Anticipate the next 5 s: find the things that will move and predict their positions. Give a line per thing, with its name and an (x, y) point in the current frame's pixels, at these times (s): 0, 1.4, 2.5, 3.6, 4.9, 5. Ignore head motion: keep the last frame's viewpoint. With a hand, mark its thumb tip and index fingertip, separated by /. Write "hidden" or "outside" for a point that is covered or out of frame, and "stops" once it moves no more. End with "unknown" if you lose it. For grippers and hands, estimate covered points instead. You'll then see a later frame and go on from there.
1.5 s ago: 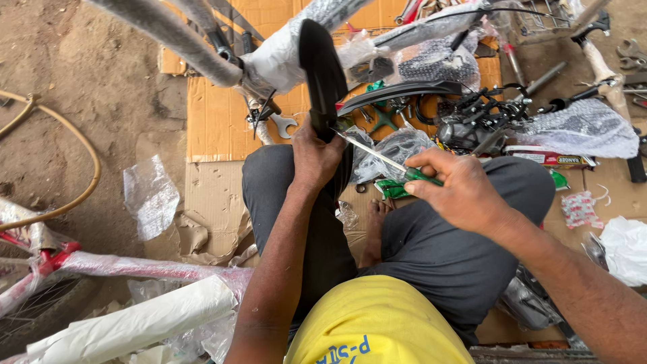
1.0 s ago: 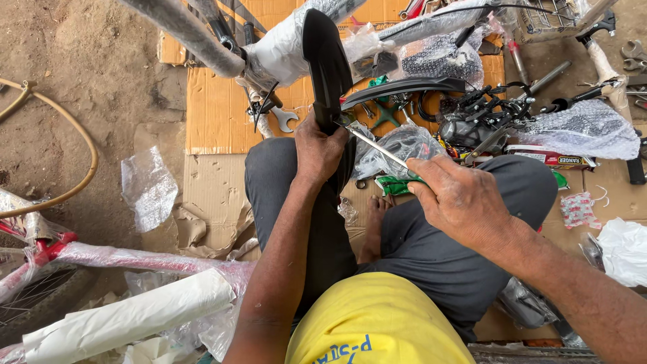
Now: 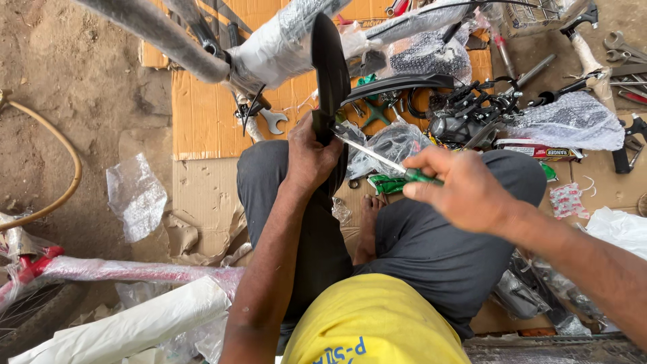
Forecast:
black plastic mudguard: (330, 86) (260, 119) (299, 149) (361, 167) stops
green-handled screwdriver: (399, 169) (376, 200) stops
left hand: (336, 135)/(330, 126) (279, 139)/(279, 136) (311, 159)/(307, 153) (224, 140)/(230, 136) (243, 127)/(242, 129) (246, 120)/(243, 121)
right hand: (411, 185)/(407, 163) (365, 125)/(365, 120) (360, 110)/(364, 110) outside (340, 24)/(331, 14) (366, 80)/(364, 77)

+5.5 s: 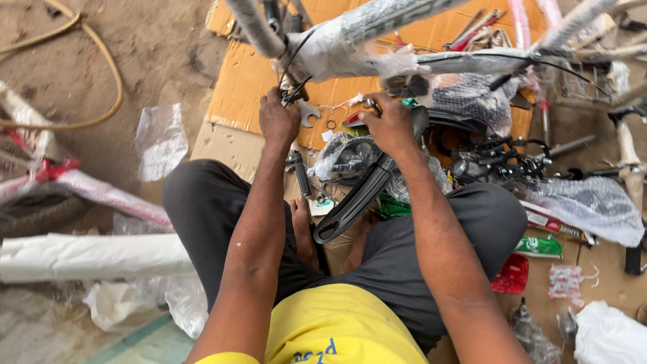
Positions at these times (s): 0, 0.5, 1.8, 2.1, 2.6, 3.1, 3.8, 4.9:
black bicycle brake caliper: hidden hidden (564, 155) (560, 148) (596, 110) (389, 124) (294, 114) (301, 105)
left hand: (293, 102)/(275, 85) (119, 105)/(128, 103) (409, 164)/(407, 149) (403, 163)/(402, 147) (414, 157)/(406, 142) (370, 85)/(371, 59) (286, 105)/(288, 85) (334, 102)/(297, 70)
right hand: (362, 112)/(368, 99) (293, 88)/(292, 85) (549, 163)/(563, 168) (554, 157)/(572, 157) (596, 119)/(614, 112) (412, 135)/(429, 107) (304, 143)/(311, 113) (333, 136)/(327, 119)

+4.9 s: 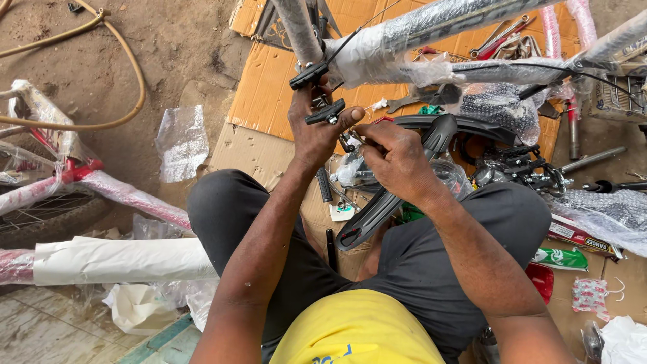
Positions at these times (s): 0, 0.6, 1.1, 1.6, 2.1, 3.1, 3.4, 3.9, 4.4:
black bicycle brake caliper: (332, 113) (352, 124) (357, 127) (357, 116) (366, 135) (372, 148) (364, 142) (354, 123) (347, 90)
left hand: (365, 112)/(329, 79) (372, 139)/(363, 81) (378, 147)/(369, 90) (361, 123)/(367, 83) (374, 143)/(390, 118) (372, 143)/(394, 130) (356, 124)/(392, 111) (338, 103)/(373, 96) (361, 81)/(358, 60)
right hand: (362, 145)/(358, 128) (368, 124)/(382, 124) (372, 121)/(374, 110) (396, 125)/(389, 110) (379, 154)/(379, 155) (377, 186)/(381, 173) (377, 171)/(381, 161) (376, 155)/(375, 137) (383, 147)/(390, 122)

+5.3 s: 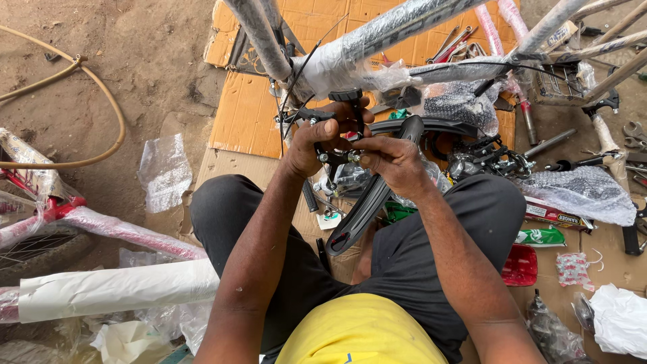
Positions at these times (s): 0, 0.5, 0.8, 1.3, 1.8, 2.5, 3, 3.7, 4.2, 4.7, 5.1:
black bicycle brake caliper: (339, 133) (338, 134) (329, 124) (338, 128) (342, 133) (320, 118) (341, 131) (334, 128) (341, 129) (317, 118) (303, 113)
small metal spanner: hidden hidden (356, 141) (369, 128) (365, 130) (358, 170) (361, 162) (364, 150) hidden hidden hidden
left hand: (332, 123)/(361, 99) (330, 124)/(359, 98) (350, 123)/(345, 91) (357, 141)/(348, 98) (358, 155)/(352, 106) (330, 126)/(327, 71) (338, 134)/(363, 107) (335, 129)/(352, 90) (371, 140)/(353, 94) (342, 126)/(327, 93) (324, 120)/(317, 93)
right hand: (361, 160)/(353, 145) (360, 160)/(356, 147) (360, 159)/(360, 145) (378, 123)/(373, 112) (359, 65)/(358, 67) (370, 178)/(360, 173) (362, 163)/(365, 150) (366, 165)/(362, 155) (399, 125)/(396, 121) (348, 192)/(346, 187) (341, 223)/(341, 221)

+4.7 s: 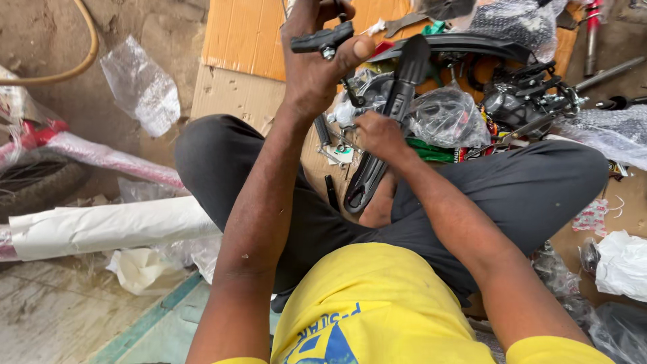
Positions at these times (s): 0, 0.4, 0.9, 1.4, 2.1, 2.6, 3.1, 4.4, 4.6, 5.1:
black bicycle brake caliper: (334, 42) (314, 34) (298, 17) (359, 50) (353, 56) (364, 61) (357, 75) (302, 32) (321, 64) (325, 10)
small metal spanner: hidden hidden hidden hidden (383, 90) (400, 89) (388, 97) hidden hidden hidden
left hand: (369, 57)/(348, 3) (344, 48)/(334, 2) (287, 22)/outside (360, 67)/(390, 19) (345, 70)/(386, 4) (379, 108)/outside (359, 101)/(386, 15) (341, 75)/outside (348, 79)/outside (362, 43)/outside
right hand: (360, 131)/(358, 124) (348, 162)/(348, 160) (344, 125)/(347, 122) (389, 104)/(389, 88) (378, 89)/(373, 89) (399, 102)/(397, 90) (385, 108)/(385, 102) (365, 57)/(355, 54) (340, 41)/(331, 56) (349, 46)/(345, 56)

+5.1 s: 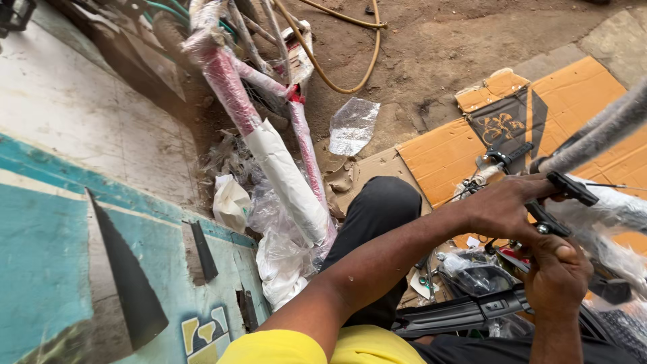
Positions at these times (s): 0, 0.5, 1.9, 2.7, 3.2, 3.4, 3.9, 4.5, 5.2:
black bicycle brake caliper: (551, 214) (525, 224) (535, 235) (535, 235) (536, 232) (523, 227) (534, 232) (536, 238) (534, 231)
small metal spanner: hidden (509, 260) hidden (522, 266) (524, 266) (502, 261) (525, 264) (515, 264) (504, 263)
left hand: (557, 253)/(571, 197) (523, 238)/(553, 224) (527, 263)/(564, 232) (525, 265)/(575, 212) (532, 238)/(568, 216) (532, 264)/(567, 191) (529, 263)/(574, 212) (527, 266)/(560, 241) (536, 248)/(570, 224)
right hand: (543, 244)/(531, 245) (509, 271)/(511, 260) (537, 271)/(525, 260) (524, 272)/(521, 266) (523, 267)/(520, 258) (517, 268)/(507, 263) (528, 275)/(531, 269) (511, 273)/(516, 264) (511, 275)/(500, 268)

